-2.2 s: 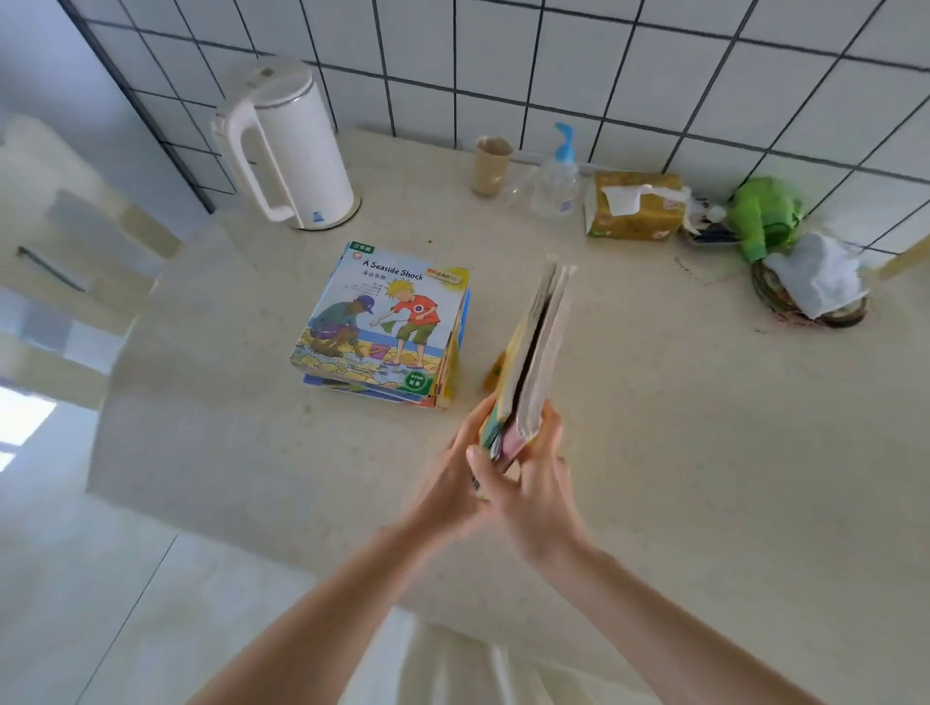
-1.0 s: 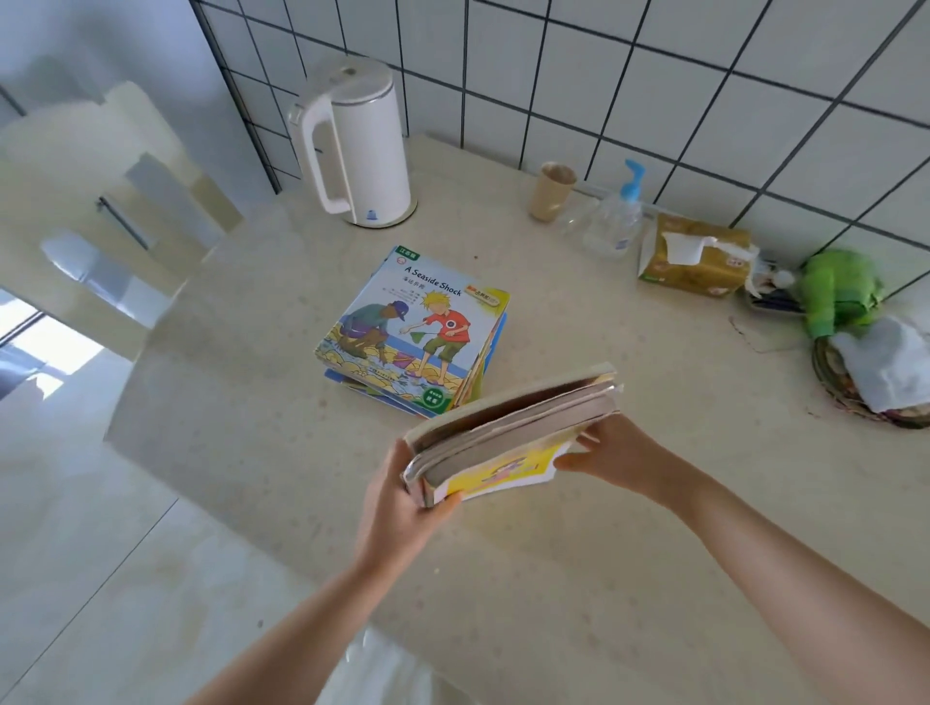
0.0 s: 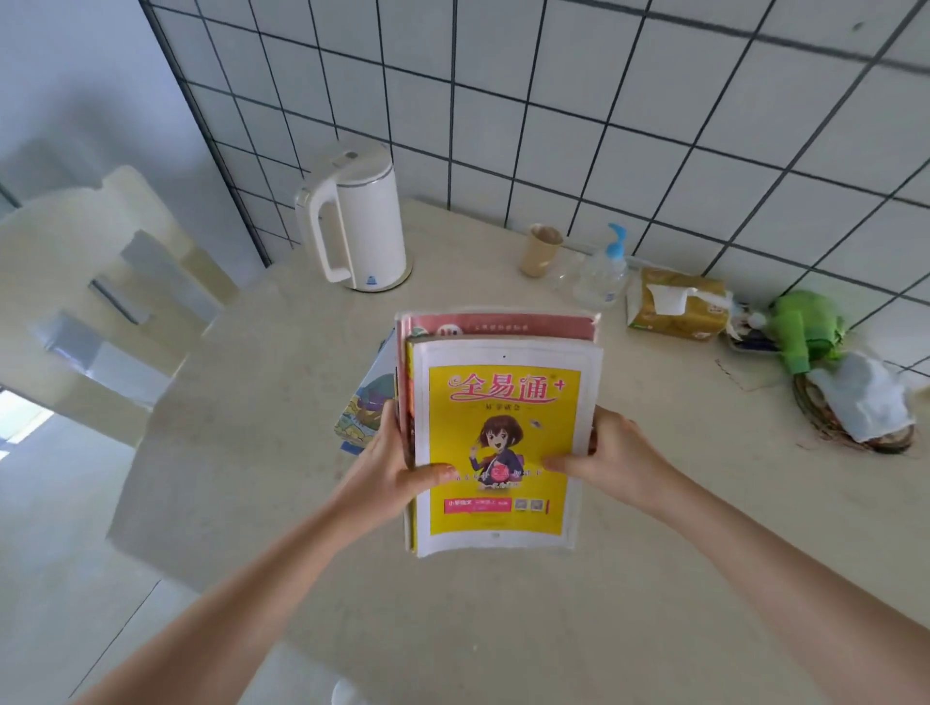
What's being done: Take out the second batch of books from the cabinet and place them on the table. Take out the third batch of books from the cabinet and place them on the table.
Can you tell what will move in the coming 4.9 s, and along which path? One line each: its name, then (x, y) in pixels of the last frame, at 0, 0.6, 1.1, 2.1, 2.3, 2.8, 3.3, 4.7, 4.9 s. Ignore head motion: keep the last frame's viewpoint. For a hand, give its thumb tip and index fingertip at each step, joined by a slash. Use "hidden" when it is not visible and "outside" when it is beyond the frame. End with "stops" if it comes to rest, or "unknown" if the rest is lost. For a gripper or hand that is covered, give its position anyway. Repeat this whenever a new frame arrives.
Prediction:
stack of books with yellow cover: (498, 436) (439, 390) (435, 389) (431, 382) (431, 382) (431, 382) (431, 382) hidden hidden
left hand: (463, 466)/(432, 386) (401, 379)/(394, 356) (399, 371)/(391, 353) (375, 391)/(386, 362) (414, 445)/(429, 423) (414, 538)/(435, 534) outside unknown
right hand: (538, 459)/(540, 419) (475, 381)/(487, 377) (467, 378)/(482, 387) (502, 436)/(508, 420) (519, 478)/(524, 465) (479, 640)/(497, 623) outside unknown

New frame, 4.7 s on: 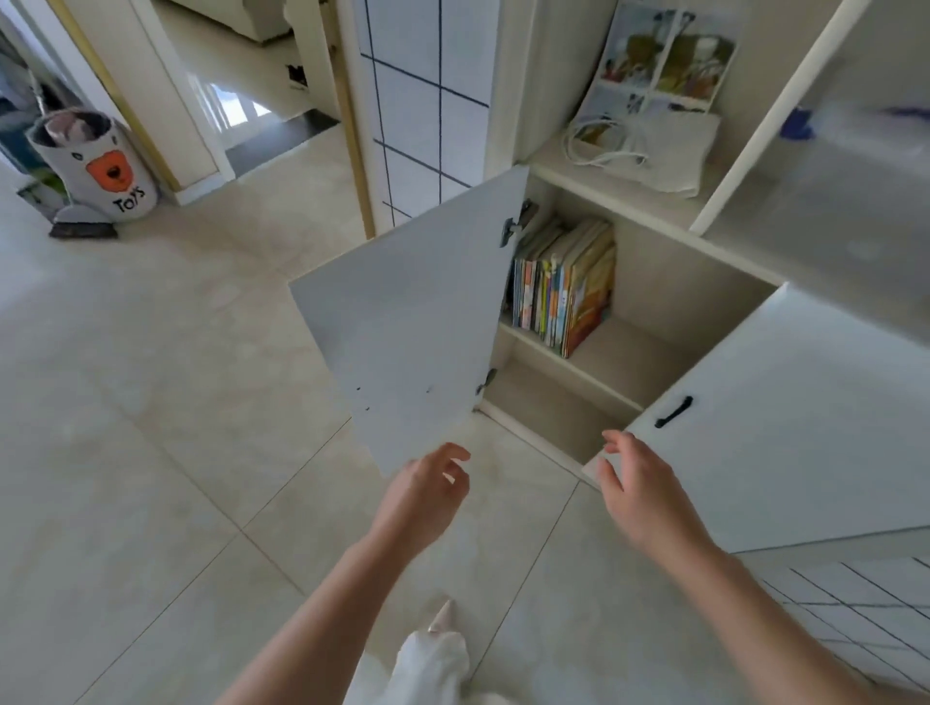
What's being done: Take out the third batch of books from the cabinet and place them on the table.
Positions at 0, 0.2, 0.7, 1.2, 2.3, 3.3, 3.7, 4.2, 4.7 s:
stack of books with green English cover: (559, 283) (559, 283) (559, 283) (559, 283) (579, 272) (582, 284) (584, 285) (577, 284) (545, 352)
stack of books with orange piano cover and blue back: (587, 291) (587, 291) (587, 291) (586, 279) (607, 297) (619, 295) (624, 301) (618, 304) (606, 340)
left hand: (461, 477)/(473, 463) (512, 374)/(521, 363) (550, 309)/(553, 303) (560, 278)/(552, 249) (577, 278)/(562, 255) (570, 306)/(557, 287) (580, 310)/(556, 288) (578, 308)/(557, 283) (559, 337)/(544, 314)
right hand: (600, 455)/(604, 431) (611, 367)/(619, 350) (603, 288)/(605, 282) (566, 253)/(581, 271) (604, 274)/(611, 281) (593, 317)/(615, 309) (587, 334)/(616, 328) (596, 331)/(612, 328) (609, 354)/(628, 334)

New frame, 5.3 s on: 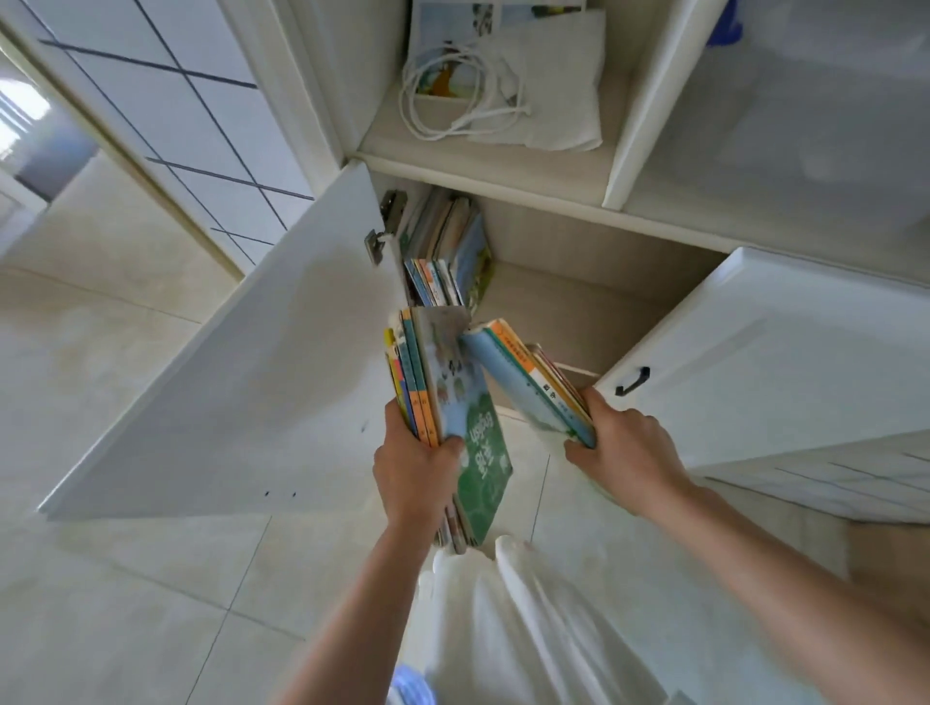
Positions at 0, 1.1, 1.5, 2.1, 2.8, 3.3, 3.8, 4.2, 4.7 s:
stack of books with green English cover: (450, 422) outside outside hidden hidden hidden hidden hidden hidden
stack of books with orange piano cover and blue back: (530, 385) outside outside hidden hidden hidden hidden hidden hidden
left hand: (454, 439)/(424, 411) outside outside unknown
right hand: (568, 432)/(574, 391) outside outside unknown

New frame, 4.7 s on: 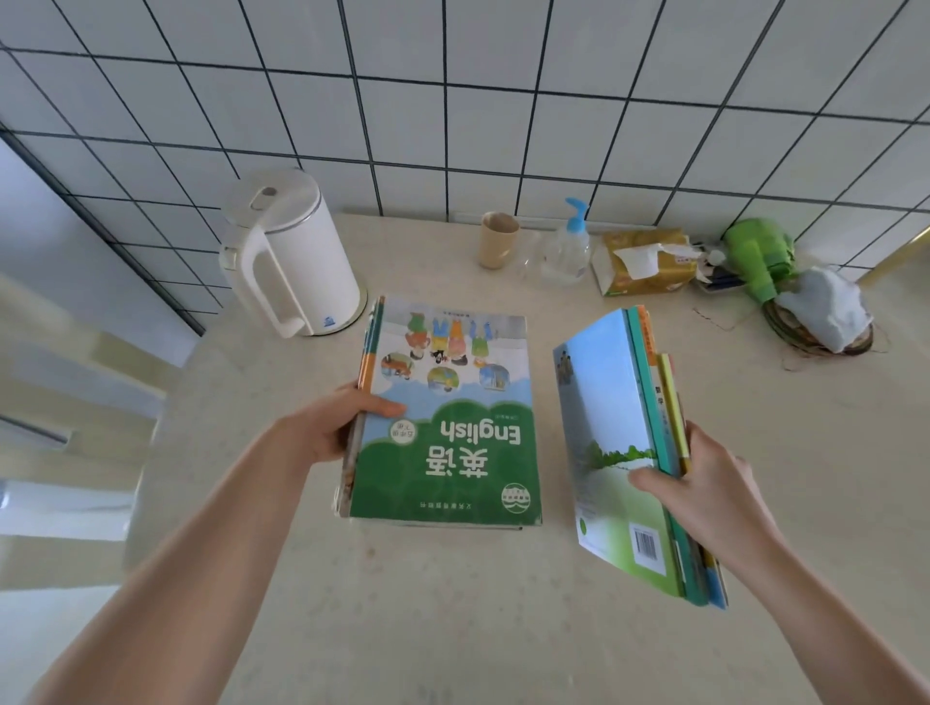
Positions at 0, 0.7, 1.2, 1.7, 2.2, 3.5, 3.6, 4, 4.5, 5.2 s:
stack of books with orange piano cover and blue back: (634, 451) (625, 446) (640, 457) (668, 435) (646, 431) (654, 462) (651, 460) (665, 484) (647, 482) (658, 446)
left hand: (416, 423)/(407, 398) (403, 431)/(406, 390) (410, 435)/(386, 343) (749, 494)/(686, 401) (762, 530)/(693, 448) (660, 579)/(665, 512) (634, 553)/(634, 506) (628, 534)/(613, 480) (621, 538)/(572, 487) (639, 517)/(597, 458)
right hand: (640, 473)/(661, 464) (626, 472)/(649, 462) (652, 487)/(670, 474) (712, 497)/(721, 465) (698, 550)/(701, 482) (695, 463)/(672, 441) (706, 466)/(687, 437) (739, 519)/(739, 484) (706, 526)/(712, 499) (771, 473)/(767, 413)

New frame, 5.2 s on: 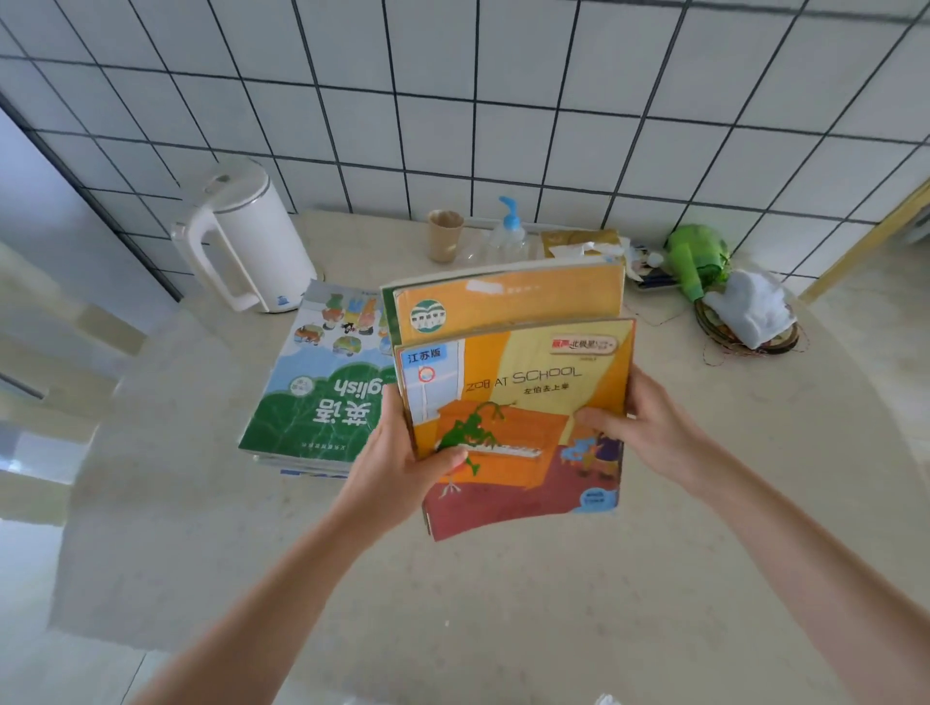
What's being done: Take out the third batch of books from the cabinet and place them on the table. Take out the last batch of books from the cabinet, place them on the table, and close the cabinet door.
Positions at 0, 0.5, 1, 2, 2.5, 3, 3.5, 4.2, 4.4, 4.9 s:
stack of books with orange piano cover and blue back: (511, 400) (400, 372) (368, 369) (366, 367) (356, 362) (356, 362) hidden hidden hidden hidden
left hand: (466, 449)/(435, 397) (317, 372)/(301, 323) (300, 347)/(297, 324) (298, 343)/(283, 326) (318, 415)/(328, 381) outside outside unknown
right hand: (573, 412)/(576, 362) (422, 344)/(429, 330) (383, 361)/(396, 355) (390, 358)/(423, 340) (453, 470)/(475, 441) outside unknown

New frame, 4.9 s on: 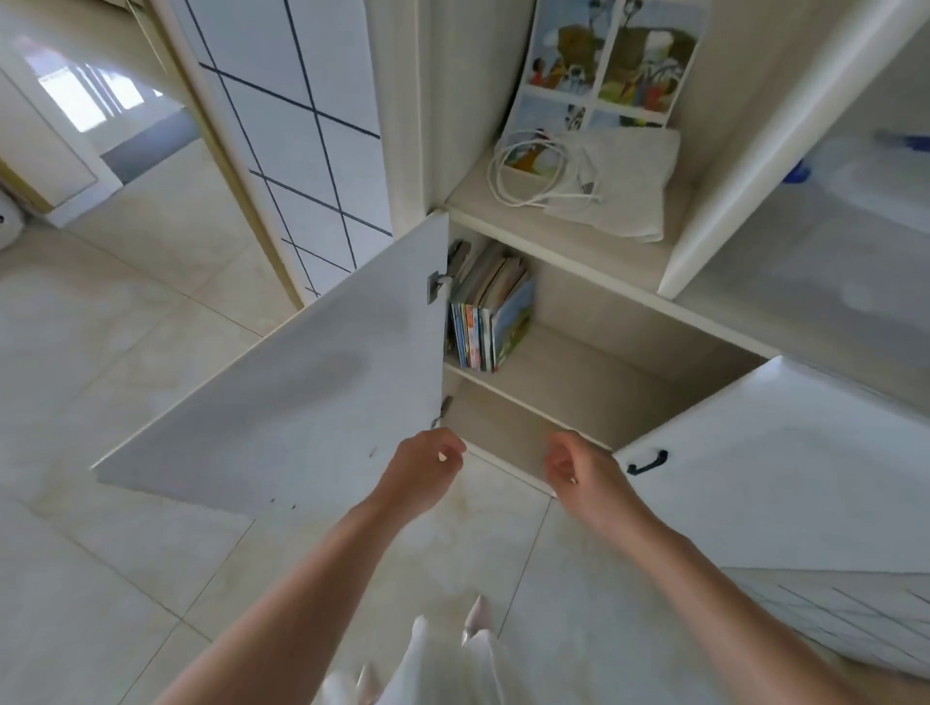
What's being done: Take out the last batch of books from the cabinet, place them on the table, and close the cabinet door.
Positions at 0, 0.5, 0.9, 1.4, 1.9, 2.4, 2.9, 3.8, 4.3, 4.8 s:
stack of books with red-orange illustrated cover: (469, 305) (469, 305) (469, 305) (478, 280) (496, 291) (491, 296) (492, 295) (487, 314) (487, 317) (484, 352)
stack of books with pale pink cover: (504, 313) (504, 313) (504, 313) (508, 293) (518, 300) (521, 305) (524, 307) (527, 325) (532, 331) (537, 361)
left hand: (453, 453)/(467, 454) (477, 342)/(473, 300) (485, 334)/(469, 291) (486, 328)/(464, 290) (499, 324)/(480, 298) (503, 312)/(474, 296) (499, 326)/(473, 308) (500, 351)/(472, 329) (495, 355)/(478, 334) (494, 364)/(472, 341)
right hand: (547, 467)/(545, 444) (512, 336)/(513, 338) (491, 307)/(502, 317) (478, 302)/(490, 313) (496, 314)/(505, 320) (507, 319)/(513, 319) (501, 325)/(530, 298) (499, 357)/(530, 342) (512, 364)/(534, 346) (521, 378)/(545, 359)

